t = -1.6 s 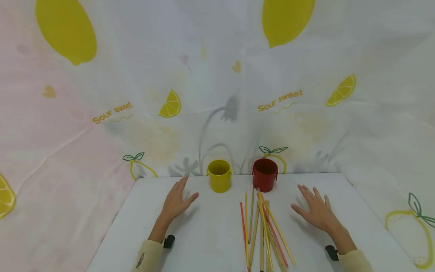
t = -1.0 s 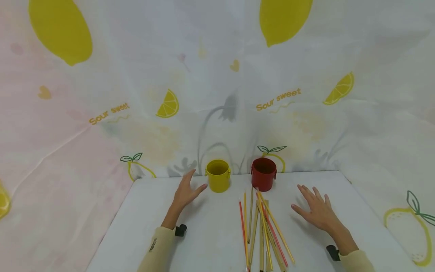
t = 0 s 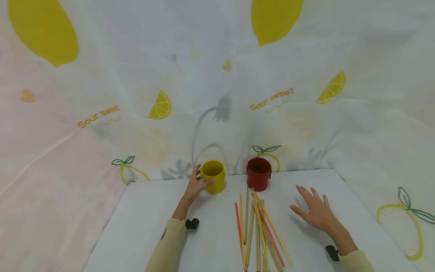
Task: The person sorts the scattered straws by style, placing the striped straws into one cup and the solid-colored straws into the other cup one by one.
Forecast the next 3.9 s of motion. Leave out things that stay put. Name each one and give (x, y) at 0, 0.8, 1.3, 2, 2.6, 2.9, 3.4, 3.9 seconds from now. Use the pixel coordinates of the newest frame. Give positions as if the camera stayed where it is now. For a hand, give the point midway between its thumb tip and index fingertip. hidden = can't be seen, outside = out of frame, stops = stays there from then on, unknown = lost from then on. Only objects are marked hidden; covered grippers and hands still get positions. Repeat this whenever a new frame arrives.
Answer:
right hand: (291, 197) (293, 199) (292, 199) (290, 200) (290, 201) (288, 202) (282, 203) (272, 211)

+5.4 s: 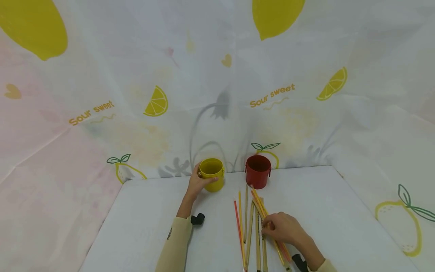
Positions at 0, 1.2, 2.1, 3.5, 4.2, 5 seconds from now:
tan paper-wrapped straw: (264, 235) (264, 235) (264, 236) (273, 209) (266, 187) (260, 165)
tan paper-wrapped straw: (275, 240) hidden hidden (284, 238) stops
yellow plastic straw: (274, 226) (276, 224) (277, 224) (296, 228) hidden hidden
yellow plastic straw: (269, 230) (273, 226) (274, 225) (281, 224) stops
red plastic straw: (272, 227) (274, 224) (275, 224) (286, 227) stops
right hand: (259, 232) (262, 233) (262, 235) (269, 210) (262, 191) (255, 172)

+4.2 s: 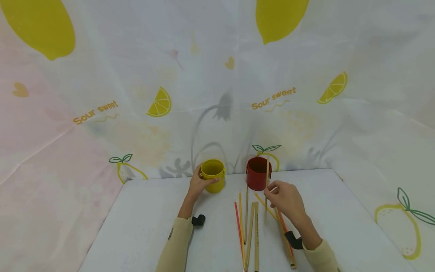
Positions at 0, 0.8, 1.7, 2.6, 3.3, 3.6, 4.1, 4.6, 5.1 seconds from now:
tan paper-wrapped straw: (267, 188) (261, 166) (250, 154) (239, 151) (231, 153) (228, 158) (224, 166) (221, 170) (220, 171)
right hand: (263, 192) (256, 173) (244, 160) (233, 155) (225, 159) (222, 164) (219, 170) (222, 172) (229, 179)

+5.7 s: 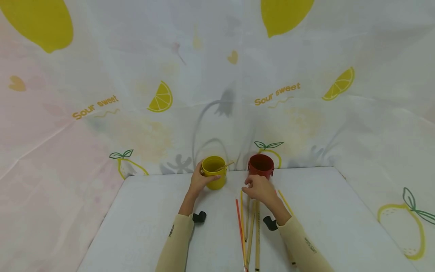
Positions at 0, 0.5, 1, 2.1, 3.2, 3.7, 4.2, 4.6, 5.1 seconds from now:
tan paper-wrapped straw: (258, 235) (258, 235) (258, 235) (258, 235) (266, 232) (267, 221) (261, 202) (255, 188) (251, 177)
right hand: (240, 188) (250, 196) (259, 209) (256, 226) (260, 222) (260, 213) (256, 197) (252, 187) (248, 176)

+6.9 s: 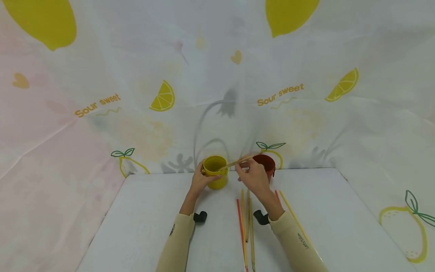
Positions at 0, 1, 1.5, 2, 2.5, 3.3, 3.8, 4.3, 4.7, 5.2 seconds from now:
tan paper-wrapped straw: (238, 162) (227, 164) stops
right hand: (233, 165) (223, 169) (223, 171) (230, 179) (236, 192) (247, 208) (250, 213) (249, 216) stops

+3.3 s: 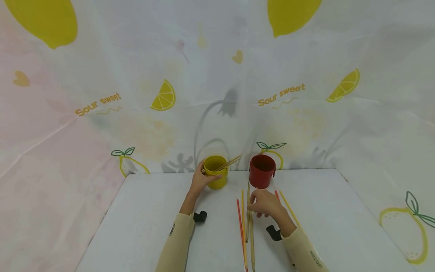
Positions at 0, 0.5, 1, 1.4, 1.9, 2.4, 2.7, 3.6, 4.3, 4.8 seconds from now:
tan paper-wrapped straw: (251, 234) (251, 234) (251, 234) (252, 234) (251, 235) (256, 234) (257, 234) (258, 218) (255, 196) (249, 179)
right hand: (247, 208) (250, 213) (250, 216) (249, 218) (250, 220) (251, 219) (252, 218) (252, 204) (252, 185) (249, 173)

